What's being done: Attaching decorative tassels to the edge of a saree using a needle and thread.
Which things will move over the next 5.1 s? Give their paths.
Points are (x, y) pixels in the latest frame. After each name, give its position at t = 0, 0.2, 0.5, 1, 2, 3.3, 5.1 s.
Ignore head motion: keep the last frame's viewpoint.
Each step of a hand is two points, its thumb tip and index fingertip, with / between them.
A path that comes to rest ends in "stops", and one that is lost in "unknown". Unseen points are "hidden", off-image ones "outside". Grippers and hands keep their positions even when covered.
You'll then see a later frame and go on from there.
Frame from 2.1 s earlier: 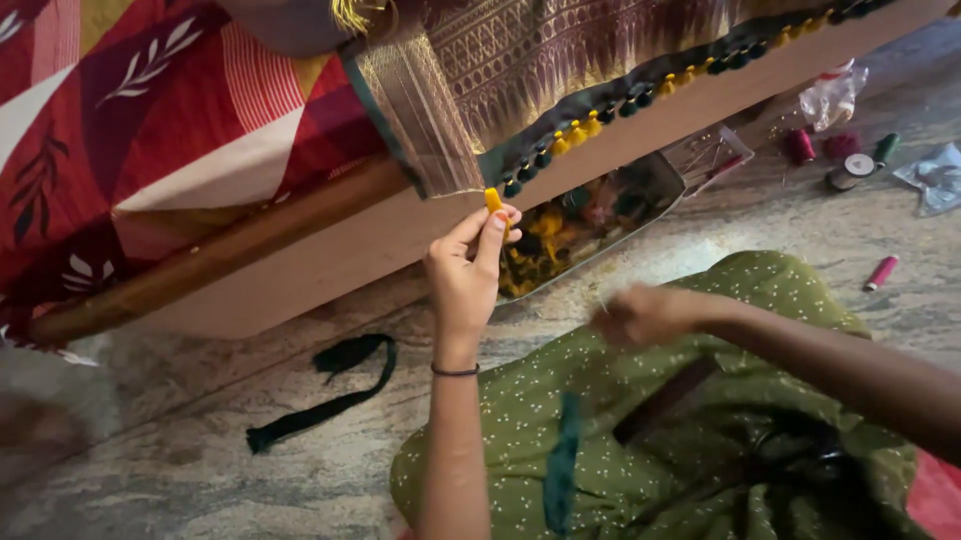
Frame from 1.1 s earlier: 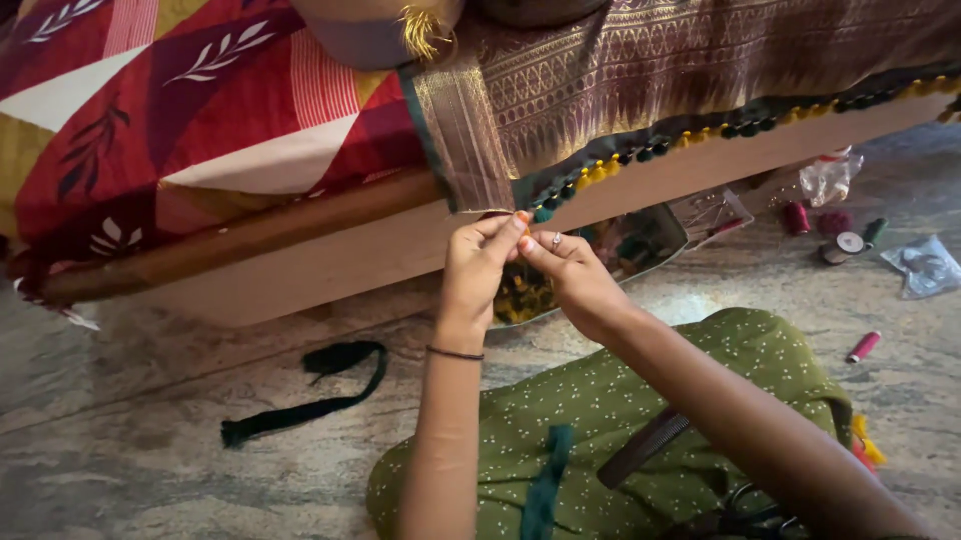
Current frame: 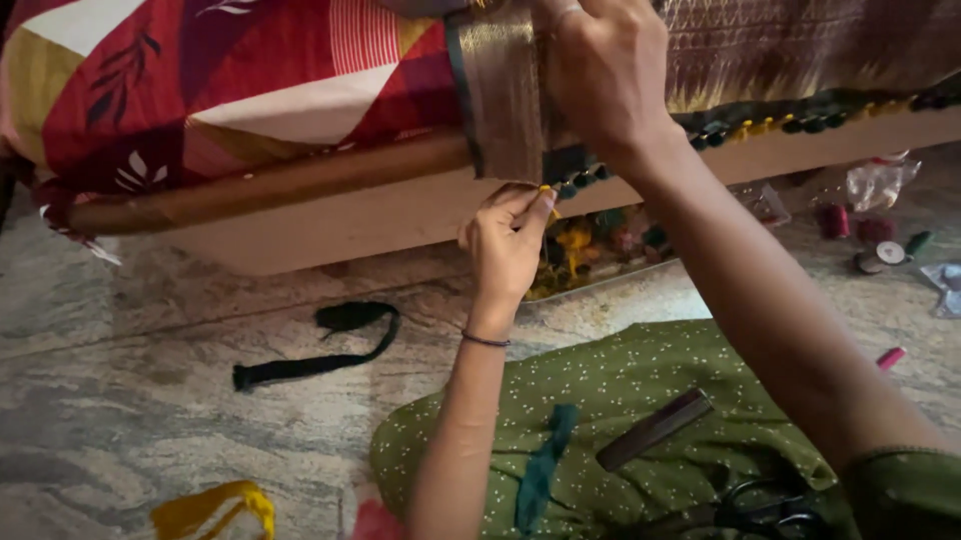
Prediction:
left hand: (549, 195)/(545, 196) (547, 198)/(542, 200) (543, 197)/(539, 200) (546, 201)/(542, 201) (550, 199)/(548, 204) (564, 199)/(556, 200) (567, 205)/(562, 211)
right hand: (556, 24)/(552, 18) (585, 21)/(579, 14) (583, 10)/outside outside outside unknown

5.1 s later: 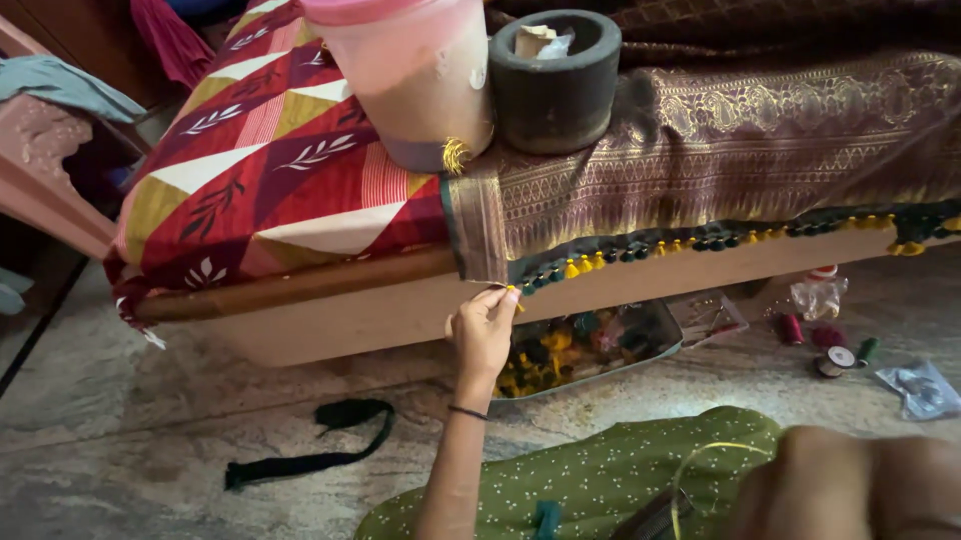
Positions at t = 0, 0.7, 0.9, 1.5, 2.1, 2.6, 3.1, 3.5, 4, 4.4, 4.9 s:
yellow tassel: (514, 293) (505, 301) (504, 303) (493, 289) (484, 289) (479, 290) (484, 292) (484, 291) (478, 290) stops
thin gold thread strand: hidden (513, 290) (494, 287) (488, 276) (478, 287) (470, 297) (476, 298) (477, 298) (486, 293) stops
left hand: (516, 292)/(515, 298) (507, 295)/(517, 297) (505, 294)/(517, 295) (495, 296)/(501, 299) (483, 294)/(484, 292) (480, 299)/(487, 295) (482, 296)/(489, 294) (482, 297)/(485, 293) (480, 294)/(488, 295) (478, 292)/(479, 290) (472, 292)/(469, 288)

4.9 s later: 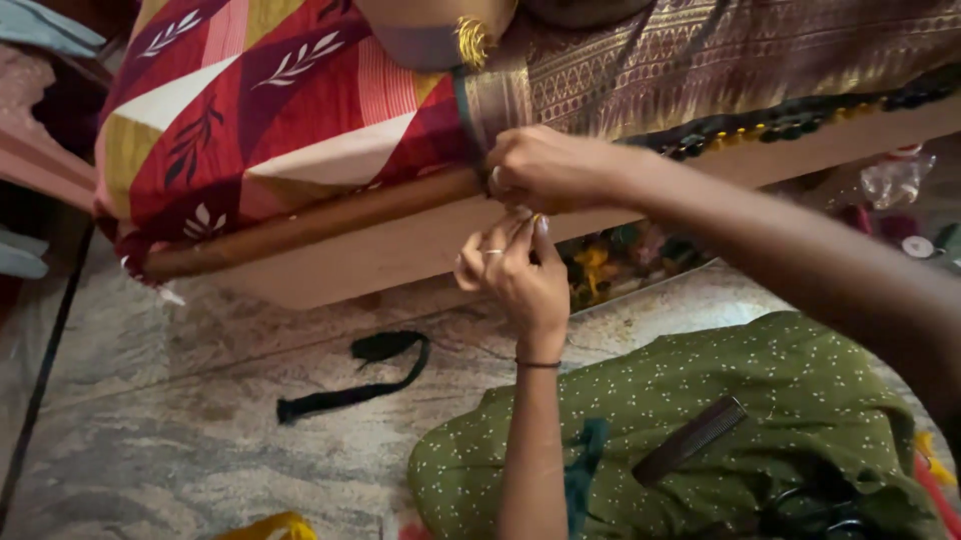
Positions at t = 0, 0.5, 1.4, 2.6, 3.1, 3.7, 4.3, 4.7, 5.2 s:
yellow tassel: (539, 219) (547, 209) (539, 211) (563, 206) (557, 206) (565, 201) stops
left hand: (541, 221)/(535, 215) (549, 217)/(558, 219) (542, 223)/(548, 217) (563, 211)/(566, 223) (559, 211)/(559, 222) (571, 213)/(552, 214) (550, 194)/(546, 191) (563, 207)/(562, 199) (574, 207)/(567, 198)
right hand: (515, 207)/(515, 198) (575, 221)/(570, 210) (562, 215)/(558, 201) (589, 217)/(587, 212) (577, 185)/(585, 184) (574, 183)/(573, 190) (594, 188)/(590, 191) (586, 196)/(589, 197) (582, 206)/(576, 192)

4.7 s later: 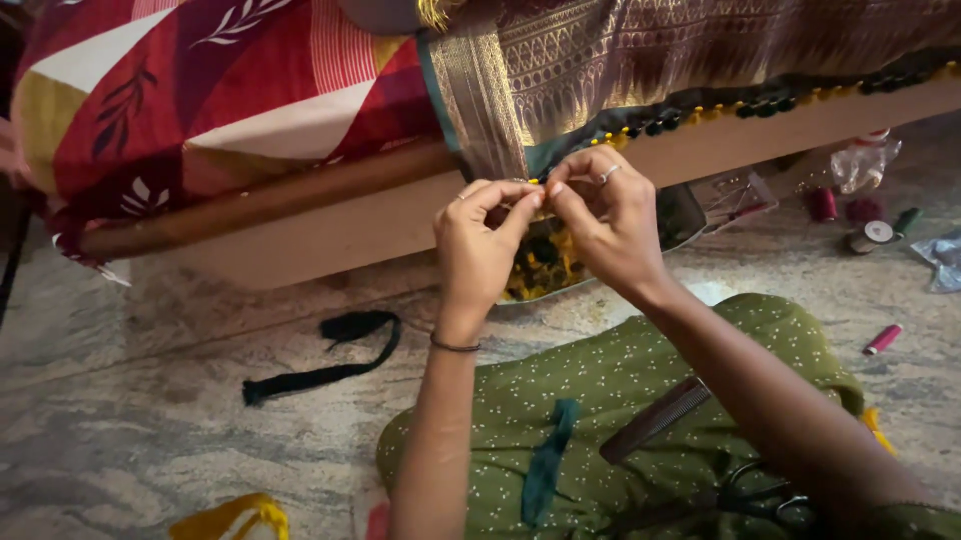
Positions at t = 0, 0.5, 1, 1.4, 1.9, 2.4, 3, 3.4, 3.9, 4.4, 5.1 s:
thin gold thread strand: (526, 202) (526, 202) (527, 202) (525, 200) (523, 198) (522, 195) (547, 176) (549, 182) (552, 189) (541, 191) (528, 194)
large black-handled scissors: (754, 495) (754, 495) (754, 495) (754, 495) (754, 495) (754, 495) (754, 495) (754, 495) (754, 495) (754, 495) (761, 418)
left hand: (533, 196)/(532, 188) (542, 196)/(535, 187) (521, 187)/(521, 193) (542, 190)/(542, 191) (530, 184)/(528, 177) (533, 185)/(525, 184) (529, 176)/(524, 181) (544, 174)/(578, 195) (541, 176)/(537, 215) (547, 206)/(521, 189) (516, 201)/(520, 209)
right hand: (556, 185)/(559, 186) (552, 195)/(546, 181) (569, 198)/(575, 198) (567, 201)/(568, 198) (549, 181)/(553, 169) (555, 184)/(554, 170) (587, 177)/(591, 173) (600, 156)/(597, 152) (579, 178)/(579, 174) (689, 419)/(690, 420) (752, 446)/(754, 434)

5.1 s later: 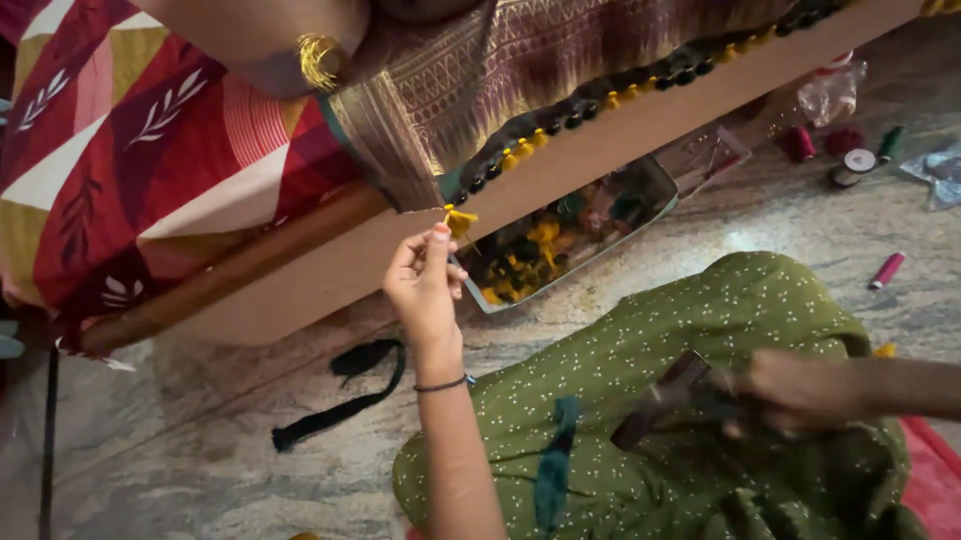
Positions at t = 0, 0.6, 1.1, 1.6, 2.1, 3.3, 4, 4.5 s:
large black-handled scissors: (721, 397) (606, 282) (604, 279) (596, 279) (588, 279) (637, 205) (612, 205) (570, 208)
left hand: (435, 232)/(443, 238) (435, 235)/(441, 235) (437, 232)/(443, 235) (430, 232)/(438, 235) (435, 233)/(441, 238) (434, 212)/(439, 208) (453, 230)/(474, 225) (454, 234)/(476, 240)
right hand: (737, 418)/(738, 406) (644, 334)/(665, 338) (642, 329)/(664, 331) (652, 326)/(667, 326) (634, 321)/(659, 325) (709, 242)/(726, 198) (692, 258)/(706, 201) (639, 248)/(662, 212)

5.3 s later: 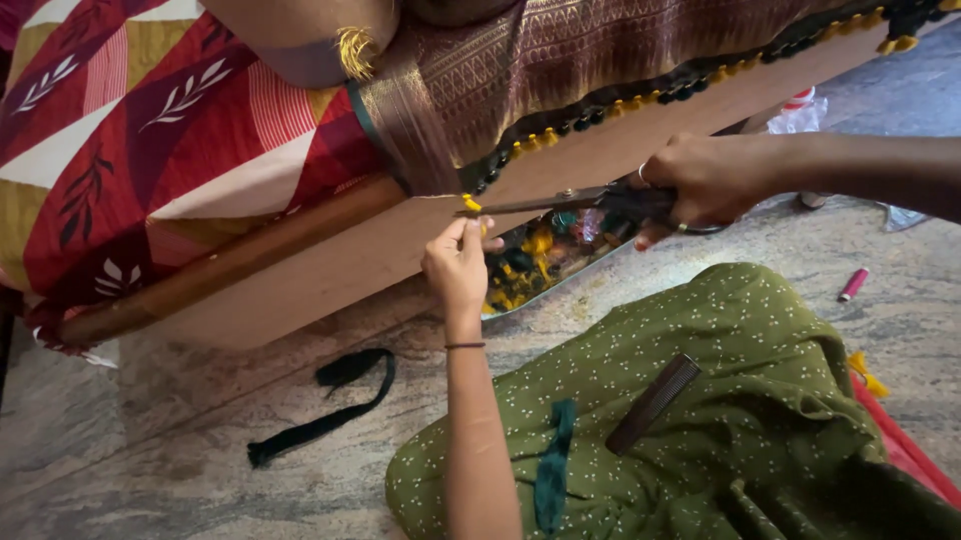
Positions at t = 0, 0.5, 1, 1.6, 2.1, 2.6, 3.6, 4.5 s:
brown and gold saree: (556, 60) (556, 60) (556, 60) (556, 60) (437, 146) (547, 81) (567, 50) (581, 48)
large black-handled scissors: (593, 198) (749, 420) (746, 432) (742, 446) stops
needle with yellow thread tuft: hidden (470, 239) (526, 257) (723, 294) (723, 294) (723, 294) hidden hidden
left hand: (472, 218)/(483, 218) (457, 236)/(471, 227) (486, 247)/(497, 239) (484, 245)/(482, 254) (419, 219)/(432, 208) (421, 190)/(433, 188) (462, 198)/(462, 200) (490, 190)/(491, 183)
right hand: (635, 251)/(658, 217) (760, 452)/(761, 430) (526, 292)/(532, 297) (804, 350)/(812, 339) (748, 66)/(710, 62) (851, 19)/(823, 11) (501, 194)/(498, 182) (521, 181)/(522, 169)

